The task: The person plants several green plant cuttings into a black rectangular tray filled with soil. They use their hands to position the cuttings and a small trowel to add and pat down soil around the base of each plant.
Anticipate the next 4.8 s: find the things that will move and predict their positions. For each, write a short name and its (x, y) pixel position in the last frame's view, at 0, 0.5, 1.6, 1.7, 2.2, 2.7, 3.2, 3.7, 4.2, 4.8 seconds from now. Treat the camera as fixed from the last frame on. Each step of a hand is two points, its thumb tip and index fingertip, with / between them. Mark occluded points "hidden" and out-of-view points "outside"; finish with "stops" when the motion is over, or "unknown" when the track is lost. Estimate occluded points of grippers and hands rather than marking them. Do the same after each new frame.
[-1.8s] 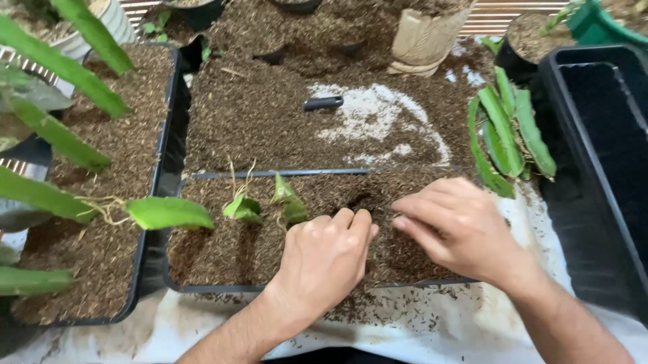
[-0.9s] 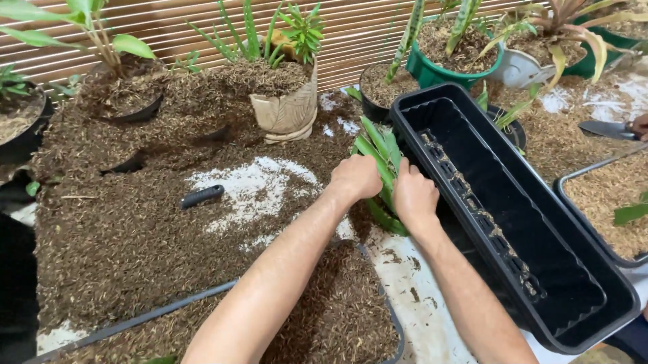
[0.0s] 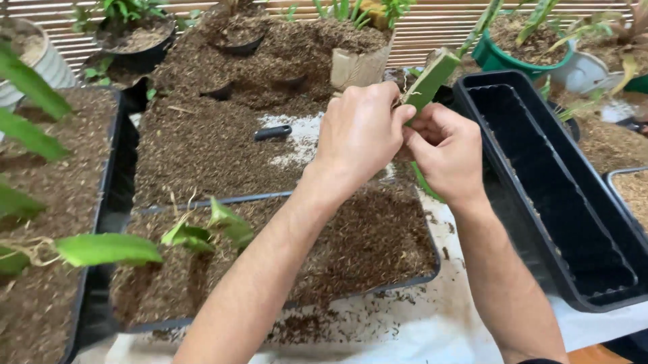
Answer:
short green cactus cutting with roots: (427, 86) (333, 189) (318, 208) (314, 211) (316, 212) (314, 213) (320, 210) (319, 217) stops
left hand: (406, 110)/(390, 116) (323, 216)/(317, 210) (336, 265)/(290, 221) (336, 265)/(287, 220) (333, 264)/(289, 223) (330, 264)/(293, 231) (323, 250)/(304, 220) (312, 228)/(313, 214) (313, 231)/(312, 212) (310, 231)/(313, 207)
right hand: (401, 129)/(401, 123) (323, 202)/(320, 183) (319, 212)/(317, 203) (314, 220)/(308, 207) (316, 214)/(312, 207) (313, 213)/(312, 207) (313, 219)/(314, 205) (339, 250)/(346, 201) (335, 233)/(323, 189) (336, 260)/(327, 236)

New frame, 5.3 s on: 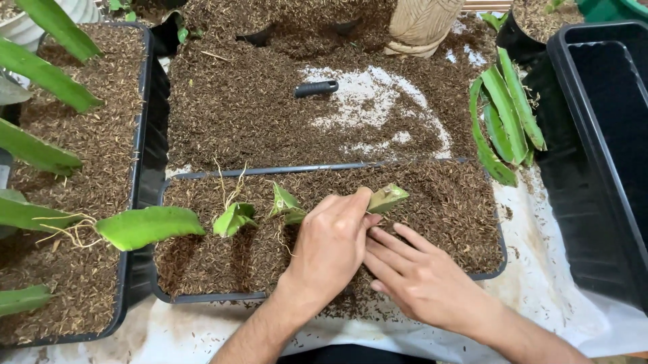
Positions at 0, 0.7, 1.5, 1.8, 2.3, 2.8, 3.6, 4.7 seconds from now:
short green cactus cutting with roots: (384, 200) (381, 200) (369, 212) stops
left hand: (374, 216)/(372, 200) (374, 217)/(369, 194) (343, 269)/(332, 240) (352, 258)/(337, 223) (352, 246)/(339, 215) (343, 238)/(338, 217) (349, 274)/(339, 242) (342, 280)/(338, 245)
right hand: (371, 286)/(357, 249) (333, 309)/(338, 266) (402, 231)/(390, 209) (381, 229)/(354, 187) (362, 238)/(330, 199) (368, 232)/(346, 207) (395, 266)/(378, 231) (393, 339)/(368, 276)

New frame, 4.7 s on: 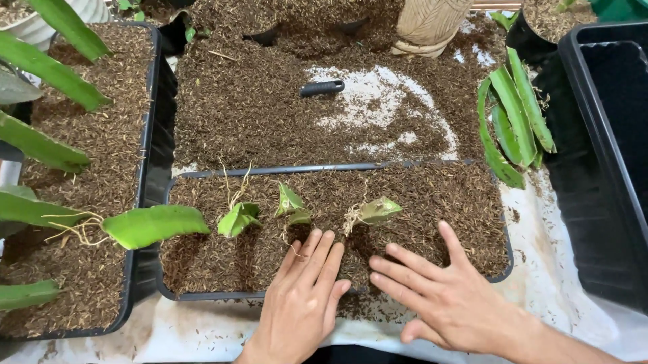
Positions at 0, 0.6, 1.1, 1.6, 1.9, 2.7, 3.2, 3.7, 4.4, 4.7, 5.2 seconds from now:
left hand: (346, 280)/(341, 245) (358, 279)/(351, 242) (369, 284)/(361, 243) (373, 286)/(362, 237) (374, 285)/(365, 234) (376, 281)/(363, 233) (368, 280)/(355, 237) (370, 284)/(358, 249) (448, 290)/(448, 231) (463, 279)/(423, 206) (454, 257)/(412, 199)
right hand: (396, 340)/(372, 277) (380, 312)/(363, 249) (392, 287)/(378, 230) (423, 241)/(422, 180) (416, 248)/(413, 183) (382, 267)/(354, 210) (363, 261)/(321, 204) (394, 240)/(364, 184) (460, 245)/(452, 223) (454, 242)/(447, 218) (492, 242)/(473, 214)

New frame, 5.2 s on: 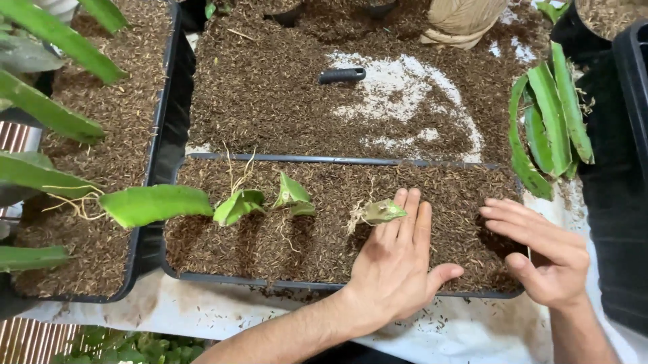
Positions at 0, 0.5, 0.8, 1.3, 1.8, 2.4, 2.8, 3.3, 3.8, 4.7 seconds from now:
left hand: (462, 269)/(424, 202) (442, 265)/(408, 199) (433, 263)/(399, 198) (418, 278)/(398, 231) (408, 279)/(394, 223) (411, 276)/(387, 219) (426, 277)/(406, 214) (417, 274)/(403, 215) (418, 276)/(377, 229) (416, 276)/(383, 225)
right hand: (506, 258)/(488, 226) (483, 257)/(466, 228) (460, 254)/(447, 225) (421, 266)/(410, 222) (399, 265)/(411, 233) (419, 259)/(416, 227) (431, 266)/(419, 224) (420, 271)/(412, 228) (413, 263)/(416, 230) (398, 263)/(418, 230)

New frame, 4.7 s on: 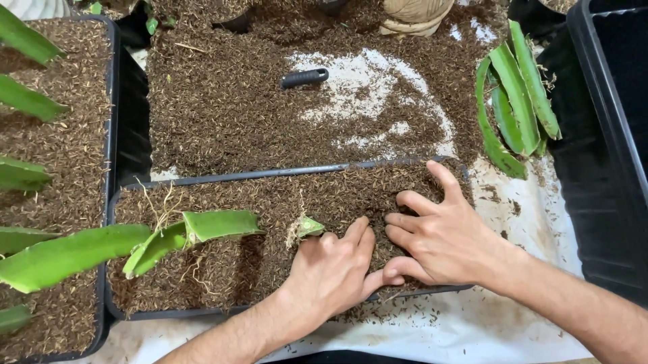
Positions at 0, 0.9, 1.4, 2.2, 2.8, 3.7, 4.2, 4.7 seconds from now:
left hand: (402, 278)/(363, 230) (408, 272)/(366, 225) (411, 278)/(363, 232) (416, 284)/(363, 244) (414, 276)/(358, 247) (407, 286)/(355, 242) (429, 235)/(398, 242) (522, 92)/(502, 107)
right hand: (381, 270)/(398, 230) (384, 270)/(398, 234) (381, 267)/(407, 232) (377, 277)/(395, 232) (374, 279)/(407, 232) (371, 274)/(410, 238) (476, 174)/(473, 161) (509, 107)/(514, 94)

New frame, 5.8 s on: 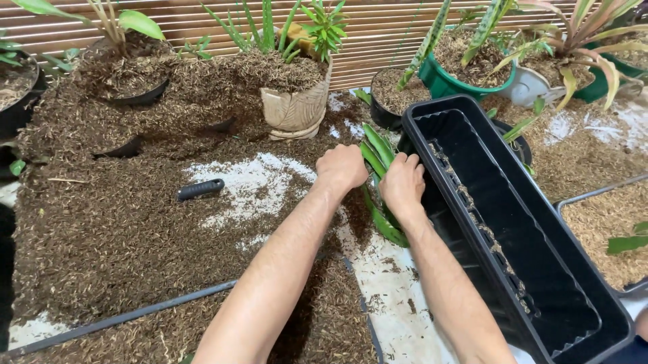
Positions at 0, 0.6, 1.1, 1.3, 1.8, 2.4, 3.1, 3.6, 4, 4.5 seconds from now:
long green cactus cutting: (380, 148) (368, 146) (309, 306) outside outside outside outside outside outside outside
left hand: (357, 169)/(354, 168) (352, 161)/(348, 160) (301, 227)/(328, 206) (268, 302)/(296, 267) (279, 362)/(285, 330) (277, 352)/(271, 334) (278, 362)/(270, 333) (271, 361)/(267, 342) outside/(274, 334) (276, 363)/(272, 343)
right hand: (388, 178)/(401, 165) (380, 167)/(392, 153) (309, 244)/(315, 216) (294, 288)/(288, 265) (295, 329)/(285, 330) (309, 334)/(298, 297) outside/(283, 297) outside/(303, 323) (289, 325)/(266, 295) outside/(300, 330)

